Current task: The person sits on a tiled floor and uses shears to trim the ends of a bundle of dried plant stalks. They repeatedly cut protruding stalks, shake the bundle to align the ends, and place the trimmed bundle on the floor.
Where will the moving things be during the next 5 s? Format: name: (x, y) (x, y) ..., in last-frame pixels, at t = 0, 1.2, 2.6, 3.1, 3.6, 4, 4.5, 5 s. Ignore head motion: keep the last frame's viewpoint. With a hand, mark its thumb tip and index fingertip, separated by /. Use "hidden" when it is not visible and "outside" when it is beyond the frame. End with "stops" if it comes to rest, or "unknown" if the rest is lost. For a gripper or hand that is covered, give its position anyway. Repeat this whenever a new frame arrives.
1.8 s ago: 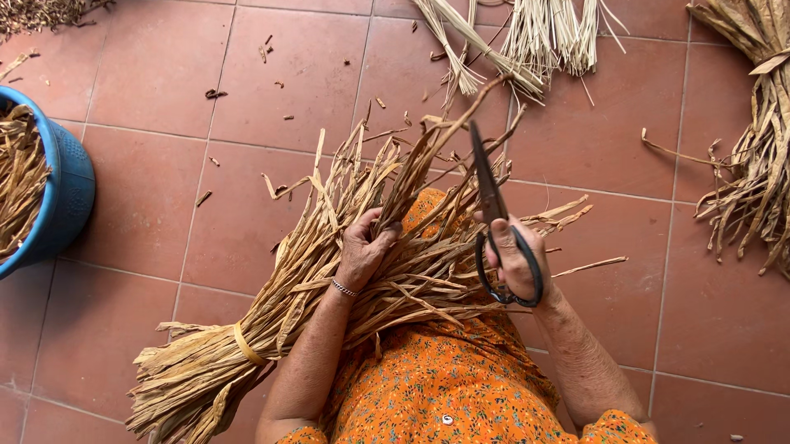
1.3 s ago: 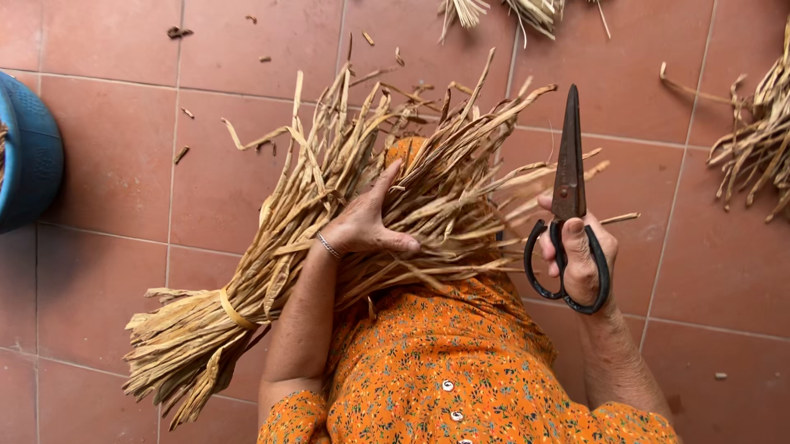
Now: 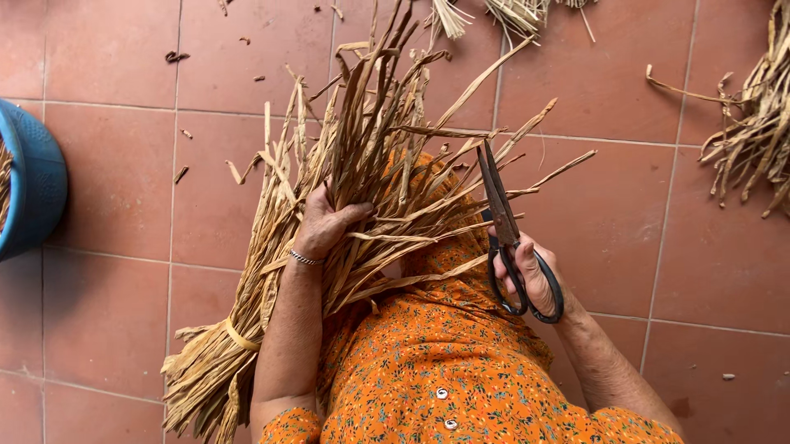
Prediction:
black-handled metal shears: (507, 232) (517, 233) (517, 187) (440, 198) (444, 209) (432, 211) (445, 214) (418, 205)
tied bundle of dried brown stalks: (327, 241) (313, 232) (336, 231) (327, 243) (344, 247) (324, 260) (312, 264) (306, 268)
left hand: (367, 206)/(364, 188) (354, 207)/(348, 186) (398, 204)/(373, 161) (415, 205)/(391, 178) (317, 146)/(310, 185) (340, 173)/(324, 137) (287, 174)/(285, 164) (302, 178)/(297, 167)
right hand: (530, 246)/(491, 230) (520, 256)/(510, 216) (520, 206)/(499, 184) (451, 190)/(427, 204) (446, 204)/(429, 215) (435, 212)/(418, 219) (444, 227)/(430, 210) (425, 224)/(405, 196)

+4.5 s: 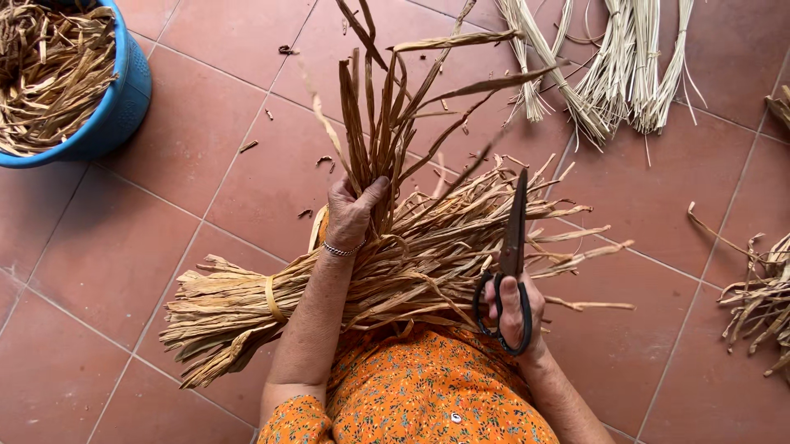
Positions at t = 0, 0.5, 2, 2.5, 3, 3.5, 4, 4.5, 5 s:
black-handled metal shears: (511, 265) (494, 248) (504, 227) (539, 181) (541, 189) (565, 191) (565, 257) (479, 252) (484, 258)
tied bundle of dried brown stalks: (370, 265) (365, 267) (361, 272) (355, 273) (354, 270) (354, 273) (355, 264) (353, 270) (353, 270)
left hand: (383, 178)/(383, 169) (395, 186)/(394, 176) (393, 191)/(392, 177) (393, 197)/(395, 185) (396, 198)/(399, 185) (402, 199)/(406, 189) (389, 183)/(398, 191) (381, 181)/(397, 185) (411, 208)/(399, 187)
right hand: (511, 277)/(493, 257) (504, 267)/(479, 236) (516, 239)/(486, 217) (552, 191)/(513, 179) (553, 206)/(520, 189) (573, 198)/(542, 193) (554, 288)/(551, 234) (498, 254)/(463, 252) (495, 266)/(470, 255)

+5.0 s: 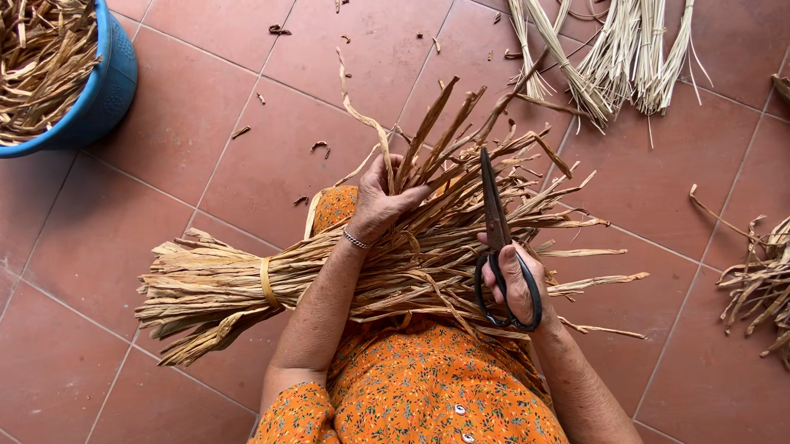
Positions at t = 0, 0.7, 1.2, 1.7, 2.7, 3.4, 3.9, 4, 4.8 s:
black-handled metal shears: (499, 241) (485, 247) (489, 246) (491, 237) (511, 251) (522, 254) (520, 249) (517, 249) (508, 257)
tied bundle of dried brown stalks: (364, 253) (361, 255) (361, 256) (363, 255) (395, 248) (386, 241) (381, 242) (381, 241) (374, 249)
left hand: (424, 190)/(410, 168) (416, 177)/(417, 176) (414, 175)/(415, 178) (419, 179)/(416, 177) (379, 227)/(354, 185) (339, 181)/(338, 181) (365, 247)/(357, 233) (366, 233)/(363, 231) (358, 170)/(355, 168)
right hand: (511, 249)/(482, 238) (492, 264)/(470, 238) (497, 262)/(477, 235) (499, 252)/(480, 220) (523, 252)/(493, 252) (534, 257)/(503, 255) (533, 253)/(502, 251) (529, 252)/(500, 251) (518, 266)/(490, 252)

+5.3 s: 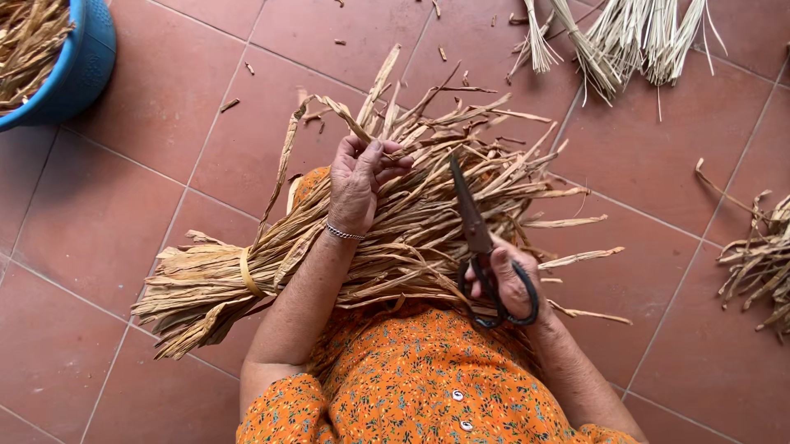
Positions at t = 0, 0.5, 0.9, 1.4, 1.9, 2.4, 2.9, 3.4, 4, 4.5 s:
black-handled metal shears: (479, 243) (519, 226) (521, 231) (488, 275) (534, 251) (626, 275) (544, 294) (511, 264) (502, 247) (502, 248)
tied bundle of dried brown stalks: (358, 228) (369, 219) (360, 228) (363, 231) (376, 215) (366, 206) (362, 208) stops
left hand: (373, 143)/(374, 140) (385, 279)/(378, 214) (417, 225)/(411, 218) (426, 214)/(424, 206) (383, 298)/(412, 219) (394, 210)/(398, 186) (395, 199)/(400, 196) (387, 193)/(389, 184) (411, 233)/(398, 200) (387, 206)/(390, 183)
right hand: (500, 253)/(476, 227) (536, 233)/(508, 223) (535, 250)/(517, 213) (495, 305)/(484, 246) (527, 262)/(518, 243) (630, 325)/(614, 272) (541, 346)/(536, 268) (509, 286)/(513, 248) (494, 262)/(501, 226) (505, 263)/(489, 252)

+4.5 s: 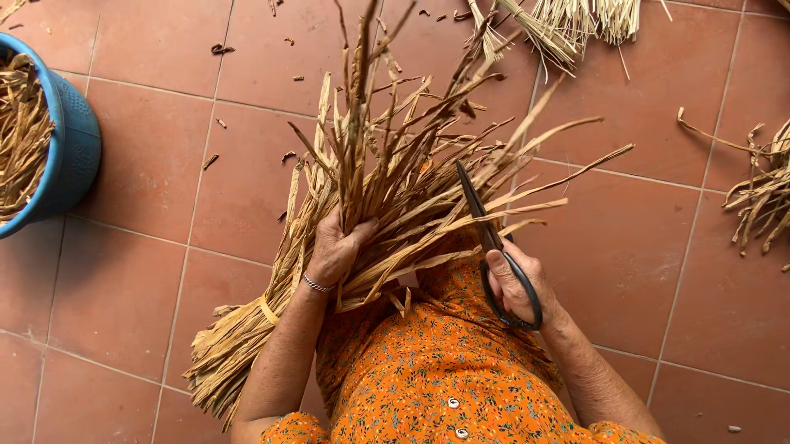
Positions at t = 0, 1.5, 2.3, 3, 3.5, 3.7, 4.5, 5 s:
black-handled metal shears: (490, 241) (490, 202) (530, 202) (498, 204) (510, 195) (515, 199) (502, 193) (503, 179)
tied bundle of dried brown stalks: (346, 234) (335, 231) (329, 231) stops
left hand: (372, 224)/(370, 202) (353, 232)/(353, 222) (347, 227)/(344, 209) (347, 230)/(345, 214) (346, 230)/(345, 214) (348, 232)/(348, 217) (354, 239)/(352, 218) (354, 241)/(355, 224)
right hand: (495, 255)/(481, 247) (510, 211)/(482, 216) (517, 214)/(518, 215) (547, 210)/(483, 214) (529, 202)/(489, 186) (529, 214)/(501, 185) (493, 223)/(501, 172) (496, 203)/(501, 156)

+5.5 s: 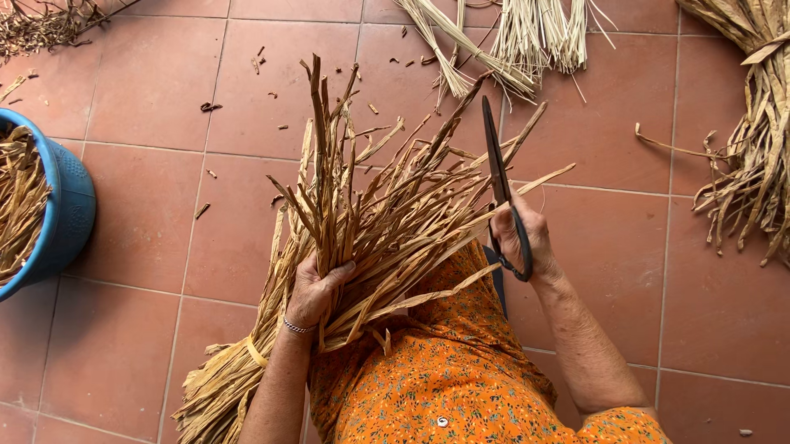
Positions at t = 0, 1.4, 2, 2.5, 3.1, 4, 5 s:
black-handled metal shears: (502, 195) (557, 254) (554, 262) (508, 277) (543, 265) (475, 259) (464, 245)
tied bundle of dried brown stalks: (327, 261) (318, 250) (299, 253) (305, 255) (353, 261) (297, 239) (325, 232)
left hand: (350, 267)/(350, 250) (328, 246)/(325, 233) (281, 243)/(285, 228) (291, 249)/(290, 236) (359, 316)/(335, 253) (305, 246)/(307, 225) (328, 226)/(334, 213)
right hand: (499, 215)/(497, 184) (603, 297)/(540, 239) (577, 295)/(541, 242) (525, 303)/(497, 263) (546, 277)/(532, 276) (473, 289)/(476, 236) (453, 266)/(461, 222)

